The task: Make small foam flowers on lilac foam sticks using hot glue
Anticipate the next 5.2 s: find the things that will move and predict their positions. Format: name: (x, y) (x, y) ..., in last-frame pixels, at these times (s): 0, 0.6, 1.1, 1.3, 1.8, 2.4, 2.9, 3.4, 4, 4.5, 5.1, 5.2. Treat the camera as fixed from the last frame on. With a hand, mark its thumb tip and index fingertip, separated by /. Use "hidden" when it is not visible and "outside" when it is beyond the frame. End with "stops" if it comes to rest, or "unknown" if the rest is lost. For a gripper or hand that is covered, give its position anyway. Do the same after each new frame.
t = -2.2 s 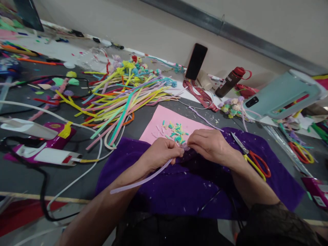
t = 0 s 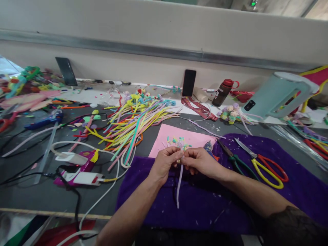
lilac stick with flower head: (180, 178) (175, 173) (164, 170) (164, 169) (162, 171) (173, 174) (175, 171) (175, 171) (175, 172) (177, 175) stops
left hand: (184, 152)/(182, 156) (179, 148)/(179, 152) (173, 145)/(172, 151) (171, 145)/(170, 150) (171, 146)/(170, 152) (179, 147)/(179, 154) (180, 148)/(180, 154) (179, 147)/(180, 154) (179, 148)/(180, 155) (180, 149)/(182, 155) (182, 152)/(180, 156) (183, 153)/(180, 157)
right hand: (180, 160)/(186, 166) (188, 155)/(185, 159) (192, 151)/(190, 154) (188, 158)/(185, 161) (175, 159)/(175, 159) (186, 150)/(183, 147) (184, 151)/(182, 150) (185, 149)/(184, 148) (185, 150)/(185, 148) (185, 148)/(184, 146) (183, 150)/(184, 151) (183, 152)/(184, 153)

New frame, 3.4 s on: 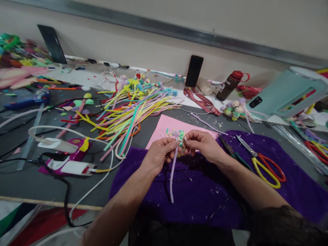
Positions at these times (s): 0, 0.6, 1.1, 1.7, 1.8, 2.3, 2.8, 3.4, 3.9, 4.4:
blue hot glue gun: hidden hidden hidden hidden hidden hidden hidden hidden (213, 154) (227, 140)
left hand: (179, 142)/(179, 148) (180, 142)/(180, 149) (181, 144)/(182, 150) (182, 146)/(180, 151) (183, 147)/(180, 152) (183, 149)/(180, 153) (183, 150)/(180, 154) (185, 151)/(180, 154) (186, 151)/(182, 156) (187, 151)/(184, 157)
right hand: (186, 143)/(185, 143) (186, 145)/(186, 143) (186, 143)/(185, 141) (183, 145)/(184, 146) (183, 147)/(184, 148) (186, 146)/(187, 150) (186, 146)/(188, 152) (193, 144)/(191, 149) (214, 162)/(215, 151) (230, 151)/(222, 146)

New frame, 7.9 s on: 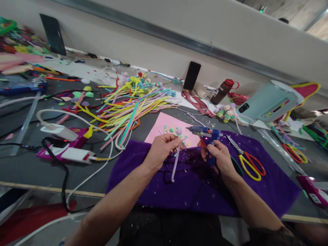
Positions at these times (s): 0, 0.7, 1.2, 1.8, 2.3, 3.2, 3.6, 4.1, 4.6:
lilac stick with flower head: (177, 157) (176, 155) (175, 157) (168, 169) (170, 168) (170, 169) (166, 167) (166, 165) (167, 159)
blue hot glue gun: (208, 135) (215, 143) (213, 145) (223, 152) (222, 153) (216, 156) (218, 155) (217, 155) (207, 150)
right hand: (208, 146)/(203, 144) (218, 160)/(205, 155) (214, 162)/(205, 162) (223, 170)/(210, 169) (220, 171)/(210, 172) (216, 173)/(209, 176) (217, 172)/(212, 177) (217, 174)/(211, 178) unknown

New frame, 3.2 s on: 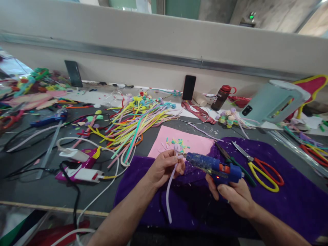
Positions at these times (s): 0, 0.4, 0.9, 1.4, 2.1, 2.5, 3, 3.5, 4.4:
lilac stick with flower head: (169, 184) (166, 182) (166, 181) (167, 174) (166, 176) (167, 181) (166, 181) (165, 177) (162, 183)
blue hot glue gun: (215, 168) (217, 167) (216, 167) (209, 161) (203, 156) stops
left hand: (180, 158)/(179, 163) (181, 159)/(178, 165) (180, 159)/(178, 164) (180, 156)/(175, 161) (180, 157)/(175, 163) (184, 160)/(180, 165) (183, 159)/(181, 163) (180, 152)/(183, 157) (184, 158)/(187, 165)

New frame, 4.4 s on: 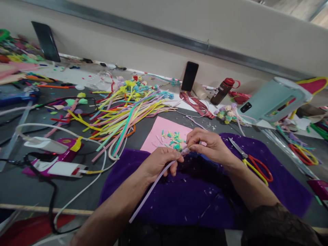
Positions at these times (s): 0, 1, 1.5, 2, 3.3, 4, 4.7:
lilac stick with flower head: (156, 182) (155, 183) (155, 183) (154, 181) (175, 172) (178, 177) (174, 179)
left hand: (182, 155)/(184, 162) (183, 157)/(184, 164) (183, 156)/(185, 163) (180, 153)/(182, 159) (174, 143)/(179, 149) (178, 149)/(178, 153) (184, 158)/(181, 164)
right hand: (191, 148)/(189, 149) (190, 150)/(188, 151) (190, 150)/(189, 151) (192, 144)/(186, 144) (177, 158)/(174, 162) (182, 157)/(180, 150) (183, 162)/(178, 149)

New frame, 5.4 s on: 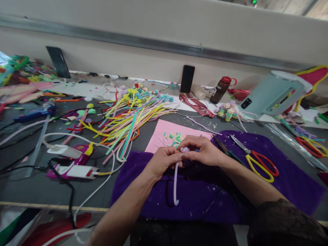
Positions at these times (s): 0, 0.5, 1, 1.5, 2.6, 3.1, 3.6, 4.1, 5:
lilac stick with flower head: (176, 176) (169, 177) (173, 172) (183, 175) (168, 162) (161, 160) (160, 159) (159, 159) (158, 156)
left hand: (186, 155)/(182, 162) (176, 145)/(179, 148) (174, 144)/(179, 145) (178, 146)/(181, 150) (164, 137)/(163, 139) (155, 133)/(154, 134) (155, 133)/(155, 135) (153, 133)/(154, 135) (150, 132)/(151, 133)
right hand: (183, 156)/(179, 151) (186, 144)/(183, 138) (178, 152)/(178, 159) (178, 152)/(177, 159) (195, 136)/(195, 139) (192, 138)/(198, 145) (193, 143)/(192, 145) (171, 142)/(173, 143) (169, 157)/(167, 156)

